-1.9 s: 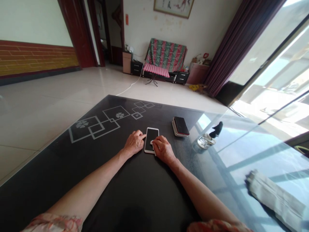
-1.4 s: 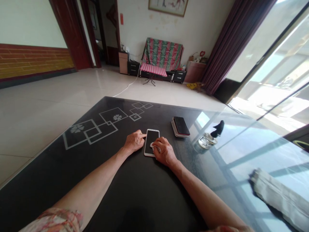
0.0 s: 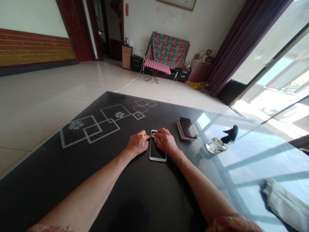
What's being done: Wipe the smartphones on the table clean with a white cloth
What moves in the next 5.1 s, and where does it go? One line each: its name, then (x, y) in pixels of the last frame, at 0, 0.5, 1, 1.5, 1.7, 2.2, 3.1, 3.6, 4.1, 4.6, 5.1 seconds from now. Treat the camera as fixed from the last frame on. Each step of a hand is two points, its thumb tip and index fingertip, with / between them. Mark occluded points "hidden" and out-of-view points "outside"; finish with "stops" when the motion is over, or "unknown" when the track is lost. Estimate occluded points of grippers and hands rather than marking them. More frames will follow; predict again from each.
white-framed smartphone: (157, 146) (159, 146) (156, 140) (152, 136) (151, 136) (150, 134) (149, 133) (148, 134) (149, 134) (149, 134) (153, 134)
small white wiping cloth: (154, 136) (158, 134) (160, 134) (159, 134) (158, 135) (160, 133) (156, 131) (150, 133) (152, 131) (147, 133) (145, 133)
left hand: (146, 140)/(151, 140) (166, 153)/(158, 131) (155, 151)/(156, 130) (149, 142)/(151, 128) (147, 143)/(150, 129) (145, 140)/(142, 126) (140, 138)/(143, 124) stops
right hand: (157, 137)/(153, 137) (161, 134)/(158, 134) (164, 133)/(160, 133) (162, 134)/(158, 135) (162, 135)/(157, 135) (162, 132)/(160, 133) (157, 130)/(155, 133) (151, 132)/(150, 135) (155, 129)/(154, 132) (150, 134)/(147, 133) (148, 134)/(146, 134)

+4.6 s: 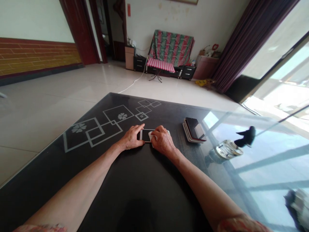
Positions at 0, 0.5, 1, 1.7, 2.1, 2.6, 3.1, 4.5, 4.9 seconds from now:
small white wiping cloth: (151, 135) (149, 135) (156, 134) (150, 134) (148, 135) (148, 136) (146, 141) (149, 136) (164, 139)
right hand: (154, 136)/(151, 135) (151, 136)/(149, 136) (159, 133)/(157, 135) (154, 136)/(150, 134) (153, 139)/(148, 137) (152, 137)/(147, 134) (152, 142)/(146, 142) (152, 136)/(152, 139) (165, 139)/(165, 141)

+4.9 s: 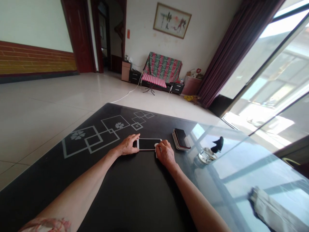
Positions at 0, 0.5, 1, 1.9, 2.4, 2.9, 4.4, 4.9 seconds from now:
small white wiping cloth: (156, 146) (158, 145) (156, 146) (154, 145) (154, 146) (142, 145) (155, 139) (141, 143)
right hand: (158, 146)/(157, 148) (159, 146)/(158, 148) (156, 146)/(154, 147) (155, 146)/(153, 148) (155, 146)/(153, 148) (144, 146)/(143, 149) (155, 140)/(155, 141) (143, 145)/(141, 142)

